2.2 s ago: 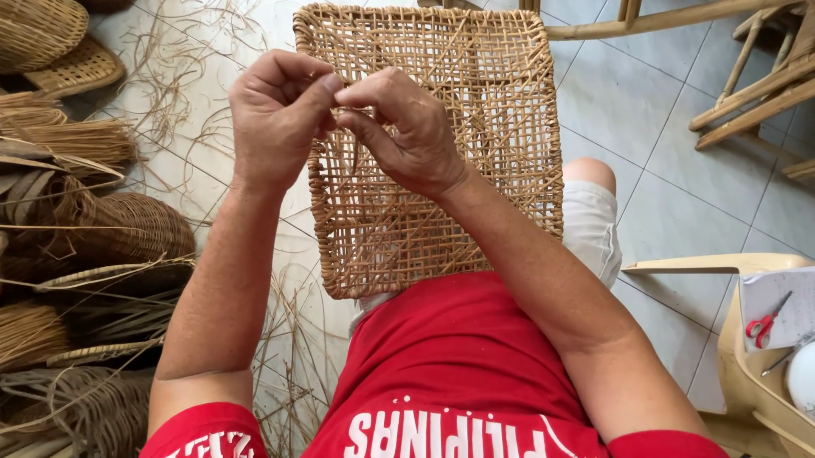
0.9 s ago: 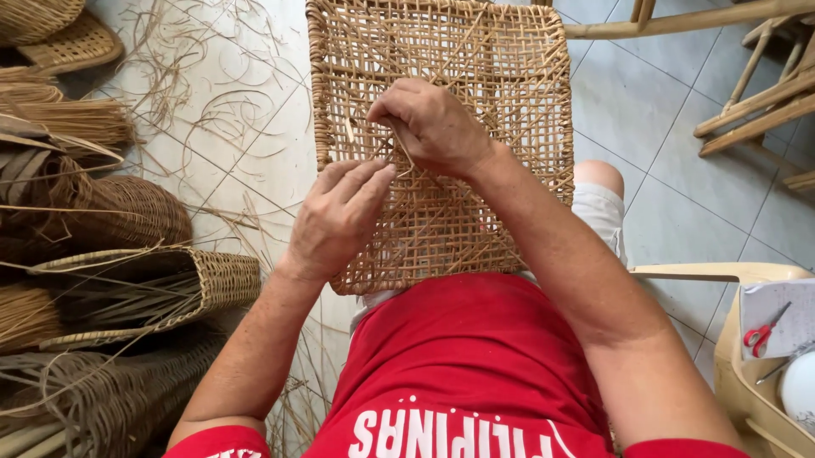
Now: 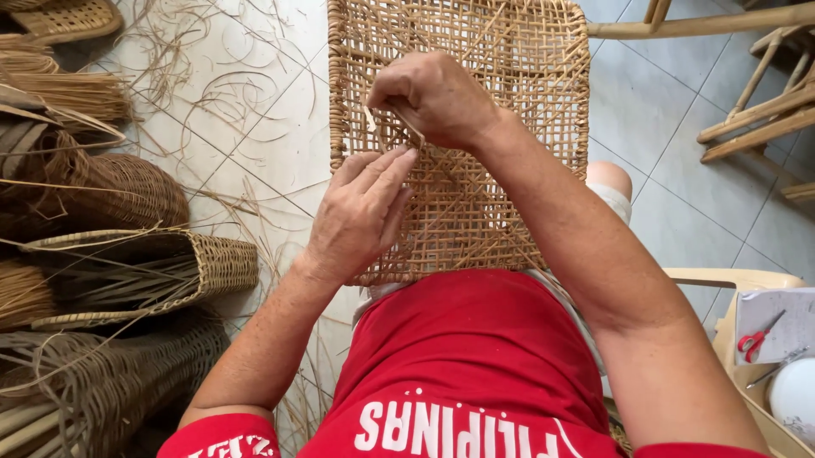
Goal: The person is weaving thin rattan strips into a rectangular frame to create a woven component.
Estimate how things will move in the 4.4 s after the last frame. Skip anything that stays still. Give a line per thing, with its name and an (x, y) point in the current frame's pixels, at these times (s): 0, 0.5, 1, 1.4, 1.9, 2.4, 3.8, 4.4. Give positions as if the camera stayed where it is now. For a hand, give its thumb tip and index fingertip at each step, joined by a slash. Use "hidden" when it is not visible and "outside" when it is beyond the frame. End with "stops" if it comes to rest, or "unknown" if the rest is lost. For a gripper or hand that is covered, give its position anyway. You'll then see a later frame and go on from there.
thin rattan strip: (402, 122) (375, 122) (370, 121) (369, 119) (369, 117) (374, 118) (361, 109) (356, 105)
left hand: (407, 188)/(413, 153) (334, 103)/(335, 80) (354, 108)/(344, 105) (356, 112)/(344, 104) (362, 110)/(345, 103) (347, 91)/(372, 83) (352, 61)/(371, 8) (331, 88)/(329, 75)
right hand: (371, 96)/(374, 109) (390, 110)/(380, 110) (394, 103)/(383, 107) (390, 98)/(385, 104) (391, 102)/(386, 104) (397, 100)/(386, 105) (386, 102)/(385, 109) (372, 108)/(374, 111)

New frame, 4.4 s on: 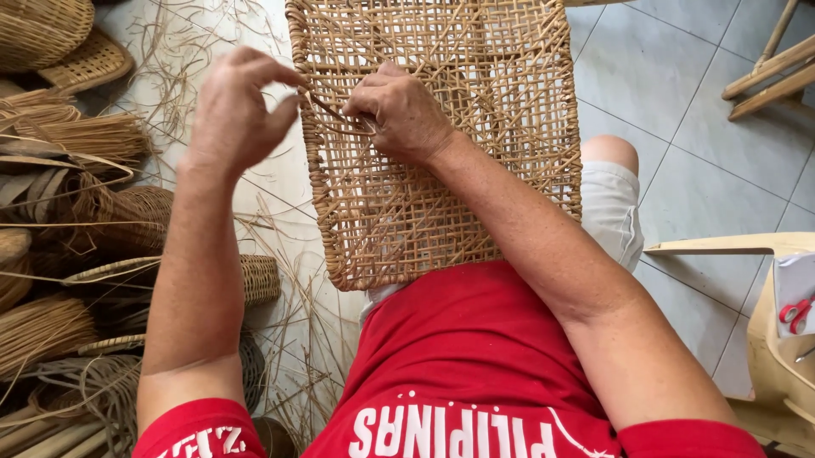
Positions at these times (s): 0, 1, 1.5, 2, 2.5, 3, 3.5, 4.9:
thin rattan strip: (331, 112) (331, 111) (334, 112) (329, 108) (333, 104) (350, 93) (329, 99) (324, 104)
left hand: (302, 99)/(299, 87) (309, 101)/(304, 103) (310, 87)/(301, 112) (303, 94)/(298, 101) (289, 96)/(278, 67) (355, 99)/(350, 100) (321, 88)/(324, 109) (305, 71)/(294, 47)
right hand: (348, 113)/(350, 116) (354, 112)/(354, 120) (355, 113)/(353, 120) (351, 105)/(346, 114) (356, 120)/(357, 116) (339, 94)/(341, 92) (331, 100)/(345, 101) (342, 88)/(348, 78)

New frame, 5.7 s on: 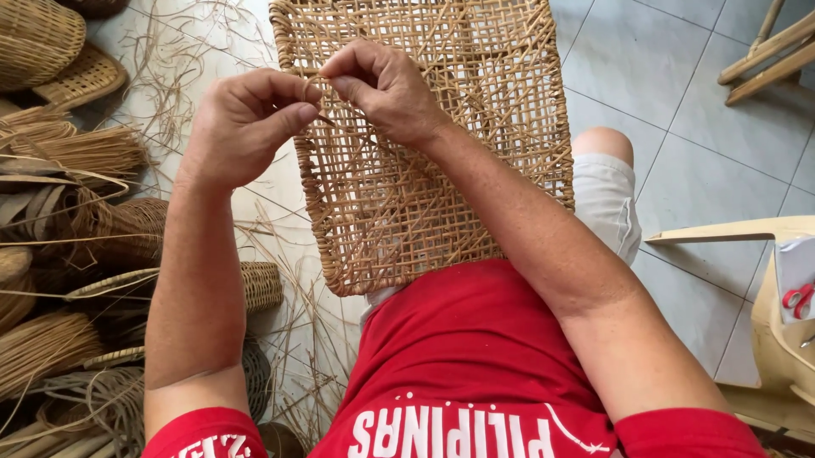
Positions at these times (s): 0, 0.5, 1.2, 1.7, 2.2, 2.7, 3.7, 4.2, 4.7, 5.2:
thin rattan strip: (318, 102) (332, 110) (317, 102) (301, 113) (302, 115) (297, 111) (305, 104) (304, 107) (326, 112) (273, 96)
left hand: (314, 112)/(316, 99) (327, 100)/(330, 84) (260, 52)/(264, 52) (292, 111)/(288, 118) (278, 96)/(274, 105) (226, 65)/(225, 70) (210, 49)/(220, 55) (216, 53)/(222, 61) (280, 22)/(284, 29) outside
right hand: (332, 81)/(323, 78) (332, 114)/(301, 88) (320, 102)/(307, 96) (336, 95)/(310, 82) (327, 100)/(329, 108) (329, 122)/(335, 125) (335, 114)/(327, 100) (336, 116)/(327, 111) (338, 123)/(326, 126) (333, 113)/(311, 92)

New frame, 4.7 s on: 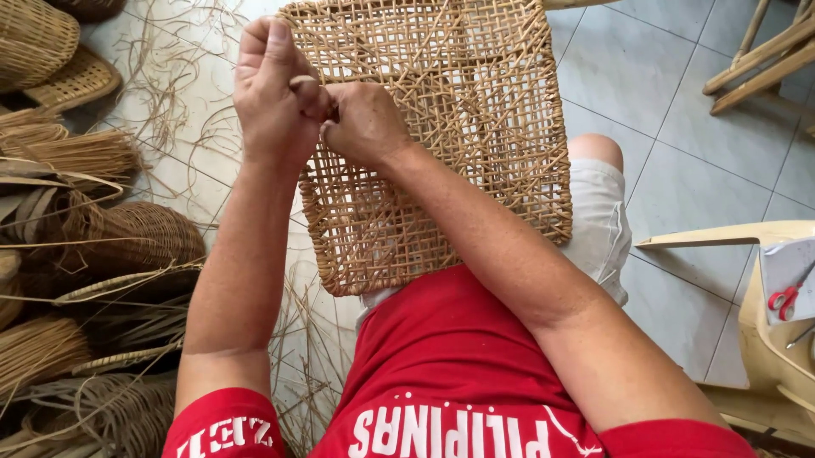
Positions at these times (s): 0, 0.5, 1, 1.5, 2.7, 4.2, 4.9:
thin rattan strip: (326, 114) (274, 99) (247, 80) (266, 99) (358, 146) (349, 118) (314, 96)
left hand: (282, 25)/(287, 32) outside outside/(82, 7) unknown
right hand: (338, 126)/(326, 129) (333, 116)/(311, 95) (331, 122)/(321, 118) (328, 129)/(329, 119) (335, 117)/(344, 118) (344, 113)/(340, 110) (341, 110)/(329, 118)

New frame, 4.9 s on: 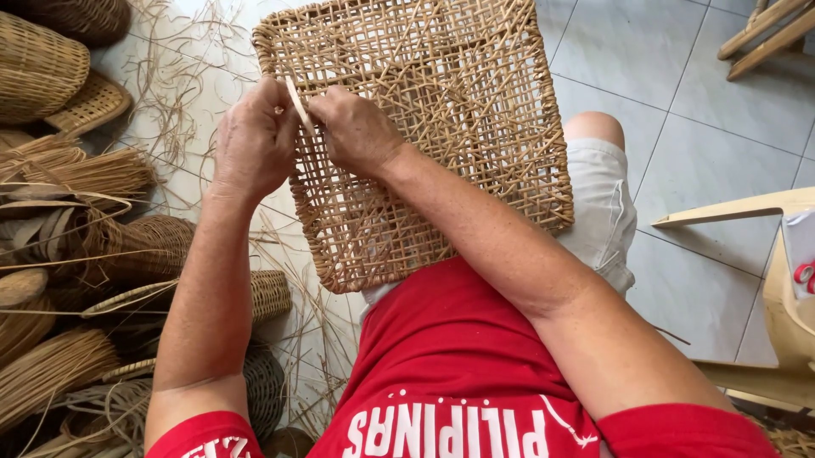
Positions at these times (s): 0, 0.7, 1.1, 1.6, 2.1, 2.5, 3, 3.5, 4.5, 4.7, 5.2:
thin rattan strip: (298, 102) (304, 62) (293, 51) (283, 54) (279, 54) (254, 49) (234, 53) (275, 115) (327, 83) (296, 70) (236, 78)
left hand: (291, 104)/(293, 115) (304, 97)/(294, 109) (301, 92)/(291, 102) (299, 99)/(293, 108) (298, 99)/(293, 109) (287, 98)/(283, 111) (279, 100)/(273, 109) (278, 119)/(271, 120) (289, 125)/(284, 127) (279, 118)/(275, 119) (268, 100)/(265, 115)
right hand: (328, 113)/(316, 122) (327, 115)/(321, 117) (331, 120)/(326, 116) (332, 118)/(326, 118) (331, 115)/(324, 121) (333, 115)/(322, 123) (327, 116)/(317, 120) (318, 118)/(313, 122) (320, 130)/(305, 120) (317, 129)/(302, 119) (319, 142)/(317, 135)

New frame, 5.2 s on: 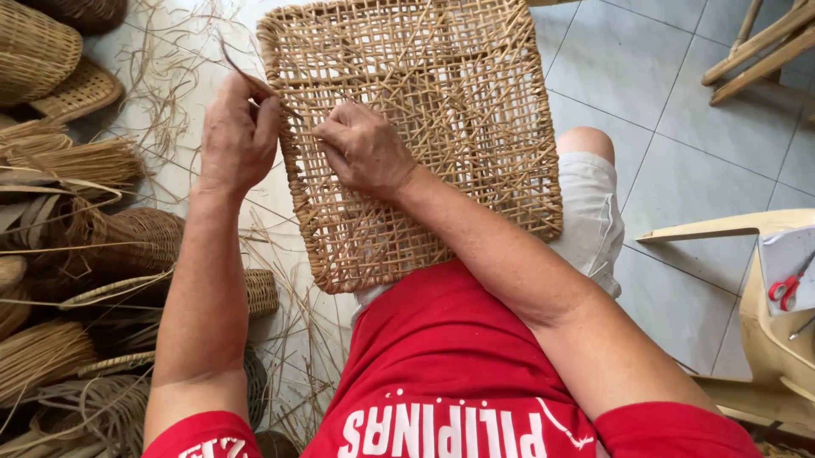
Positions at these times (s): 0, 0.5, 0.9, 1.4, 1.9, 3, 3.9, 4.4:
thin rattan strip: (242, 73) (223, 85) (223, 79) (199, 86) (247, 133) (238, 109) (258, 111) (209, 102)
left hand: (273, 97)/(268, 111) (280, 105)/(271, 117) (283, 106)/(276, 118) (282, 109)/(276, 117) (288, 107)/(279, 115) (272, 94)/(268, 102) (273, 97)/(271, 104) (259, 99)/(265, 106)
right hand: (320, 141)/(319, 134) (328, 148)/(311, 122) (323, 141)/(323, 122) (320, 119)/(319, 125) (312, 122)/(318, 126) (345, 147)/(332, 127) (373, 137)/(332, 108) (532, 152)/(553, 118)

